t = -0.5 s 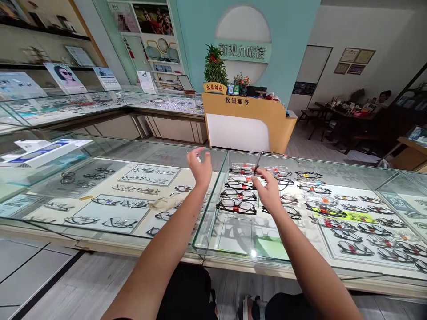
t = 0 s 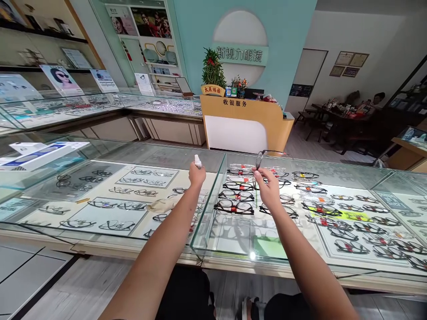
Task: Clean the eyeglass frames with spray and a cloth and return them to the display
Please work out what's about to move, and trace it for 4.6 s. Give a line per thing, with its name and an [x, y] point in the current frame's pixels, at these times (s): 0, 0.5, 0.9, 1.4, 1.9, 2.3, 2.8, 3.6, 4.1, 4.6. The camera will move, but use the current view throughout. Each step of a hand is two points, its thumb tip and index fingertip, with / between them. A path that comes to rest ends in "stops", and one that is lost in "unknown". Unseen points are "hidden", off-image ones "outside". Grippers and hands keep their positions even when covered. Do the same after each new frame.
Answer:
small white and blue spray bottle: [198, 164] [224, 166] [231, 173] [235, 175] [241, 179] [218, 170] [199, 163] stops
beige cleaning cloth: [168, 204] [168, 204] [168, 204] [168, 204] [168, 204] [168, 204] [168, 204] [173, 205] [187, 189] [240, 178]
left hand: [206, 164]/[199, 164] [217, 151]/[228, 169] [234, 162]/[236, 179] [238, 167]/[237, 182] [246, 175]/[241, 187] unknown
right hand: [256, 172]/[252, 172] [262, 169]/[254, 168] [252, 174]/[243, 177] [252, 174]/[242, 176] [258, 170]/[248, 171] [261, 168]/[250, 170] [261, 168]/[251, 171] stops

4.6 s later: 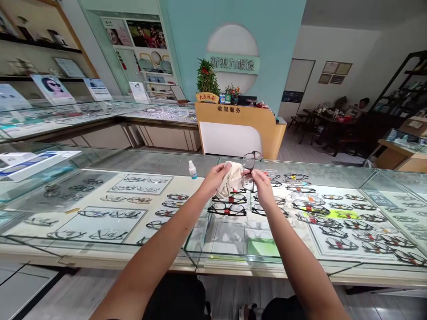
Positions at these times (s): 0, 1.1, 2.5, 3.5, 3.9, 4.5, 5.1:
dark gray eyeglasses: [249, 172] [237, 177] [235, 180] [235, 177] stops
beige cleaning cloth: [231, 180] [225, 177] stops
left hand: [233, 163]/[232, 169] [234, 170]/[232, 169] [233, 168]/[233, 175] [237, 174]/[236, 174] [231, 168]/[235, 173] stops
right hand: [252, 170]/[244, 174] [238, 179]/[233, 186] [233, 183]/[229, 191] [234, 182]/[231, 189] stops

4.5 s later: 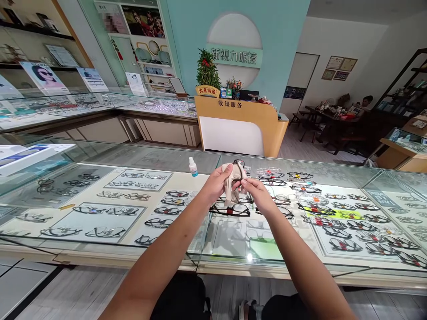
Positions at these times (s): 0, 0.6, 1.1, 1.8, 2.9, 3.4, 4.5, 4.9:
dark gray eyeglasses: [238, 178] [239, 177] [238, 177] [253, 168] [248, 171] stops
beige cleaning cloth: [230, 181] [231, 181] [231, 180] [242, 190] [240, 192] stops
left hand: [235, 165]/[237, 172] [235, 164]/[237, 170] [235, 163]/[238, 169] [246, 175]/[247, 183] [246, 174]/[248, 173] [251, 178]/[249, 173] [246, 172]/[250, 171] [246, 172]/[250, 174]
right hand: [241, 181]/[234, 188] [241, 180]/[235, 187] [240, 181]/[234, 187] [255, 171]/[246, 170] [250, 174]/[242, 177] [249, 174]/[243, 180] [251, 173]/[243, 175] [249, 175]/[241, 178]

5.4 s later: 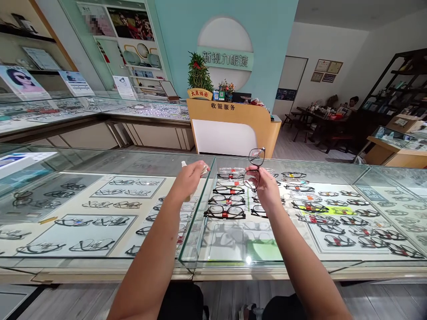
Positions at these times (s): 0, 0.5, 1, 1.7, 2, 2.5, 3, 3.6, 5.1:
dark gray eyeglasses: [255, 167] [250, 172] [242, 183] [244, 122] [247, 124] [246, 124] [247, 124] [248, 124] [246, 129]
beige cleaning cloth: [202, 172] [188, 195] [168, 204] stops
left hand: [204, 162]/[209, 172] [199, 186]/[192, 191] [235, 191]/[231, 163] [236, 136]/[209, 108] [239, 137]/[213, 109] [238, 138]/[218, 111] [239, 141]/[217, 111] [237, 139]/[221, 114] [241, 143]/[218, 117]
right hand: [259, 168]/[251, 169] [254, 172]/[247, 178] [246, 181]/[242, 193] [267, 148]/[277, 114] [264, 143]/[280, 114] [261, 140]/[277, 114] [261, 139]/[275, 115] [260, 139]/[276, 116] [260, 142]/[265, 125]

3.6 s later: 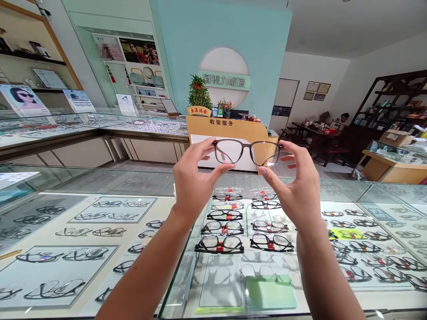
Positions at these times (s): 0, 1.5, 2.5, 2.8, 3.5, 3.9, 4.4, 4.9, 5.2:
dark gray eyeglasses: [248, 151] [246, 155] [244, 152] [244, 151] [249, 156] [251, 158] [252, 171] stops
left hand: [236, 166]/[218, 140] [240, 172]/[215, 145] [236, 164]/[215, 139] [236, 163]/[214, 139] [239, 169]/[220, 139] [241, 168]/[224, 142] [242, 178]/[243, 151] stops
right hand: [262, 168]/[278, 143] [262, 169]/[266, 150] [258, 166]/[274, 143] [260, 167]/[274, 142] [285, 154]/[271, 147] [287, 154]/[268, 148] [260, 175]/[256, 173] [258, 179]/[255, 180] [256, 177]/[253, 178]

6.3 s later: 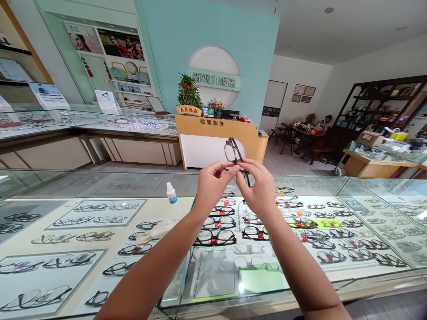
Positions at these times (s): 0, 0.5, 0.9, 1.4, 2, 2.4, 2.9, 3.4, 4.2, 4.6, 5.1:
dark gray eyeglasses: [238, 161] [260, 189] [266, 203] [262, 207] hidden hidden hidden hidden hidden hidden hidden
black eyeglasses with red tag: hidden hidden hidden hidden [262, 200] [261, 194] [233, 194] [226, 201] [229, 203] [229, 203] [224, 201]
left hand: [240, 167]/[237, 168] [257, 190]/[255, 191] [261, 207]/[261, 206] [259, 208]/[261, 210] [259, 202]/[259, 200] [264, 196]/[260, 196] [233, 195]/[230, 195] [225, 201]/[224, 202] [228, 204]/[227, 204] [229, 205]/[225, 204] [223, 198]/[221, 201]
right hand: [238, 173]/[233, 166] [287, 180]/[293, 197] [285, 180]/[291, 196] [280, 180]/[287, 196] [283, 181]/[286, 196] [286, 180]/[286, 194] [258, 187]/[263, 200] [231, 209]/[239, 206] [229, 212]/[237, 209] [231, 209]/[239, 207] [244, 197]/[249, 198]

